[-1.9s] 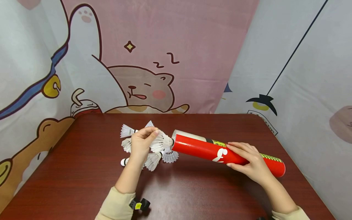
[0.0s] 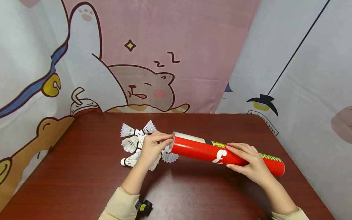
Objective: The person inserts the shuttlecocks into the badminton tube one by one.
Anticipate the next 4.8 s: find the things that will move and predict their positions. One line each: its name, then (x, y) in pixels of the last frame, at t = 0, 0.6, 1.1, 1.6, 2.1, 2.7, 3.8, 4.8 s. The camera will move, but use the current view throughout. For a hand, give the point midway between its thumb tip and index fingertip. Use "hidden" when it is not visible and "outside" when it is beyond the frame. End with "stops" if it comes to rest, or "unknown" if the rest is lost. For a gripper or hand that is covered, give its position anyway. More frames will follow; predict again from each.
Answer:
white feather shuttlecock: (130, 144) (130, 144) (130, 144) (130, 144) (130, 144) (130, 143) (126, 134) (150, 138)
left hand: (176, 138) (149, 128) (130, 130) (124, 137) (126, 140) (127, 141) (121, 131) (144, 132)

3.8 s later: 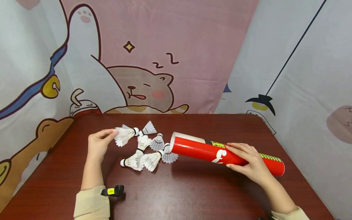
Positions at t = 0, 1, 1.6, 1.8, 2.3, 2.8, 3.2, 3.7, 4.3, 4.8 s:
white feather shuttlecock: (125, 135) (149, 139) (161, 144) (163, 145) (167, 147) (168, 150) hidden hidden hidden hidden
left hand: (120, 132) (144, 132) (158, 138) (163, 139) (171, 141) (175, 144) (175, 142) (163, 134) (134, 126) (123, 129)

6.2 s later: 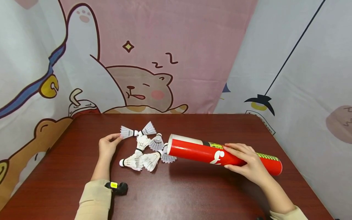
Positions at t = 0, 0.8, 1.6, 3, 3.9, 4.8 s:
white plastic shuttlecock: (128, 133) (129, 128) (142, 126) (168, 142) (169, 144) hidden
left hand: (124, 136) (125, 131) (136, 129) (167, 144) (173, 149) (172, 148)

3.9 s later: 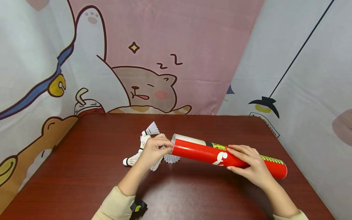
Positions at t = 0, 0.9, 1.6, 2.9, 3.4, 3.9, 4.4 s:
white feather shuttlecock: (131, 161) (131, 161) (131, 161) (131, 161) (135, 160) (136, 165) (144, 153)
left hand: (177, 149) (176, 148) (165, 139) (146, 152) (142, 153) (139, 157) (140, 151)

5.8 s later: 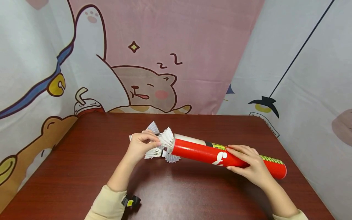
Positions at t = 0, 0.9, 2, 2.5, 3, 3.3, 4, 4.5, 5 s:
white feather shuttlecock: (139, 142) (139, 142) (139, 142) (139, 142) (139, 142) (139, 142) (136, 145) (135, 142) (136, 134)
left hand: (164, 144) (175, 152) (170, 149) (147, 134) (138, 133) (137, 134) (136, 140) (132, 140) (131, 133)

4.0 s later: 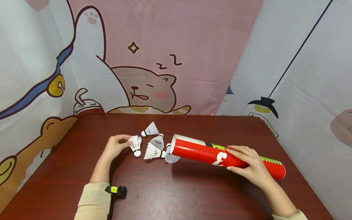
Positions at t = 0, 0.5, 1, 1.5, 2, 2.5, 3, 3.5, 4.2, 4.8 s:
white feather shuttlecock: (135, 145) (134, 142) (135, 134) (140, 128) (151, 129) (164, 134) (171, 141) (172, 144) hidden hidden
left hand: (135, 140) (131, 141) (131, 134) (136, 129) (146, 130) (160, 136) (169, 142) (175, 148) (177, 153) (176, 152)

